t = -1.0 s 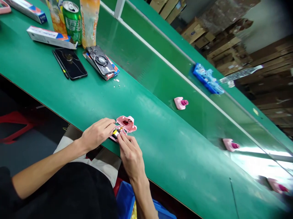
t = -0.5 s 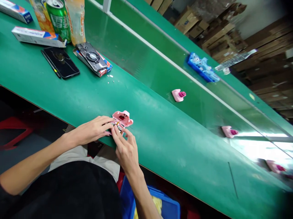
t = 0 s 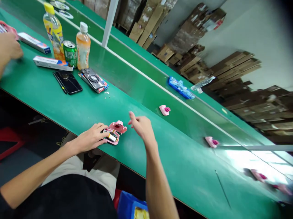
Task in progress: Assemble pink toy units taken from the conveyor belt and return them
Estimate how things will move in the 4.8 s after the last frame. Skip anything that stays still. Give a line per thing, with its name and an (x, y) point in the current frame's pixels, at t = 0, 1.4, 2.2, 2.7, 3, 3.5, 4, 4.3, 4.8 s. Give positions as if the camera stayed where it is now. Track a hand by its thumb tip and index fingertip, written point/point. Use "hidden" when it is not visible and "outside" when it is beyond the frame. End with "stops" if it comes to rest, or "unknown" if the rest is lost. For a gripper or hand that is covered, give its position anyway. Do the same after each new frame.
pink toy camera: (114, 132) (121, 111) (128, 119) (110, 105) (171, 79) (171, 95) stops
pink toy camera: hidden hidden hidden hidden outside outside (38, 80) (37, 80) (92, 120)
left hand: (106, 141)/(110, 138) (109, 104)/(113, 104) (117, 114)/(113, 110) (96, 116)/(95, 109) (63, 89)/(58, 82) (69, 79)/(64, 74) (53, 87)/(38, 71) (50, 91)/(46, 76) (100, 126)/(96, 111)
right hand: (125, 120)/(126, 130) (119, 116)/(117, 117) (124, 124)/(122, 121) (121, 118)/(120, 114) (156, 97)/(158, 99) (141, 110)/(151, 108) (132, 113)/(141, 108) (131, 114)/(137, 110) (115, 131)/(119, 122)

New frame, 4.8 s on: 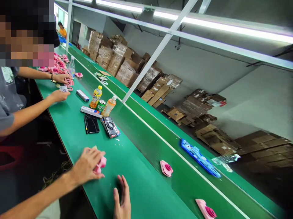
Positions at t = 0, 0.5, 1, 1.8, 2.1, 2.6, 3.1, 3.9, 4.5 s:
pink toy camera: (99, 164) (121, 195) (117, 194) (120, 198) (117, 199) (117, 190) (118, 192) (117, 191) (116, 188)
small yellow paper square: (94, 148) (115, 172) (118, 174) (118, 179) (118, 181) hidden hidden hidden hidden
left hand: (103, 174)/(105, 154) (111, 174)/(114, 167) (120, 179)/(120, 178) (120, 178)/(117, 187) (120, 181)/(121, 185) (121, 181)/(117, 177) (117, 196)/(112, 188) (115, 184)/(121, 185) (112, 183)/(111, 189)
right hand: (116, 187)/(121, 176) (142, 206)/(141, 198) (123, 180)/(121, 173) (121, 177)/(118, 179) (122, 191)/(117, 186) unknown

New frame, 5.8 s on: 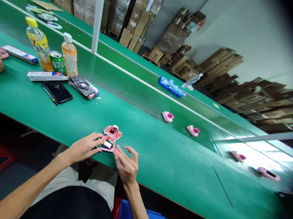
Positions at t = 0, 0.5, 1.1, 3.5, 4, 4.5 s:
pink toy camera: (110, 139) (107, 140) (107, 123) (127, 94) stops
pink toy camera: hidden hidden outside outside (7, 88) (58, 134)
left hand: (101, 148)/(107, 145) (102, 148)/(106, 143) (98, 110)/(111, 104) (48, 119)/(50, 115) (38, 96)/(24, 81) (91, 134)/(84, 119)
right hand: (120, 149)/(116, 146) (97, 115)/(106, 116) (109, 119)/(106, 115) unknown

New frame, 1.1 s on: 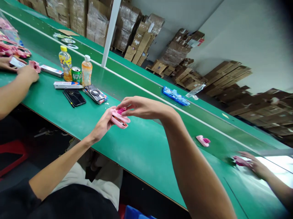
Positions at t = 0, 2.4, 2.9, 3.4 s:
pink toy camera: (119, 117) (134, 97) stops
pink toy camera: (33, 66) (33, 66) (47, 93) (84, 124)
left hand: (111, 110)/(121, 107) (68, 118)/(70, 115) (61, 99)/(52, 88) (101, 133)/(96, 120)

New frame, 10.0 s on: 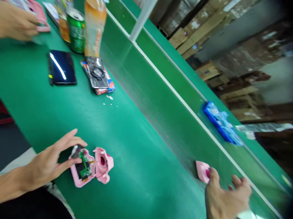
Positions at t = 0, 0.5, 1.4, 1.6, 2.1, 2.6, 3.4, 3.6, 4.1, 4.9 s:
pink toy camera: (91, 166) (80, 178) (80, 172) (81, 170) (85, 167) (85, 163) (83, 165) (65, 171) hidden (72, 133)
left hand: (73, 157)/(75, 132) (77, 178)/(96, 161) (72, 163)/(77, 163) (72, 160)/(76, 161) (72, 160)/(77, 160) (62, 168)/(75, 166) (64, 171)/(73, 169) (42, 187)/(60, 168) unknown
right hand: (210, 164)/(236, 166) (80, 181)/(78, 168) (72, 191)/(68, 177) (67, 194)/(67, 180) (72, 181)/(69, 168) (72, 182)/(66, 168) (80, 134)/(96, 146) (75, 151)/(88, 163) unknown

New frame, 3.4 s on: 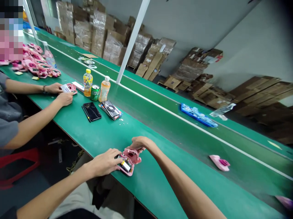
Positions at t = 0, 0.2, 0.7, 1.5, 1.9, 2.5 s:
pink toy camera: (129, 161) (126, 158) (130, 139) (131, 132) (128, 132) (126, 133)
left hand: (119, 168)/(124, 165) (121, 165)/(123, 158) (119, 130)/(122, 128) (124, 122)/(128, 125) (123, 125)/(123, 123) (118, 127)/(118, 127)
right hand: (119, 144)/(130, 148) (126, 148)/(134, 152) (138, 133)/(133, 127) (140, 132)/(138, 130) (135, 135)/(133, 133) (128, 136)/(127, 136)

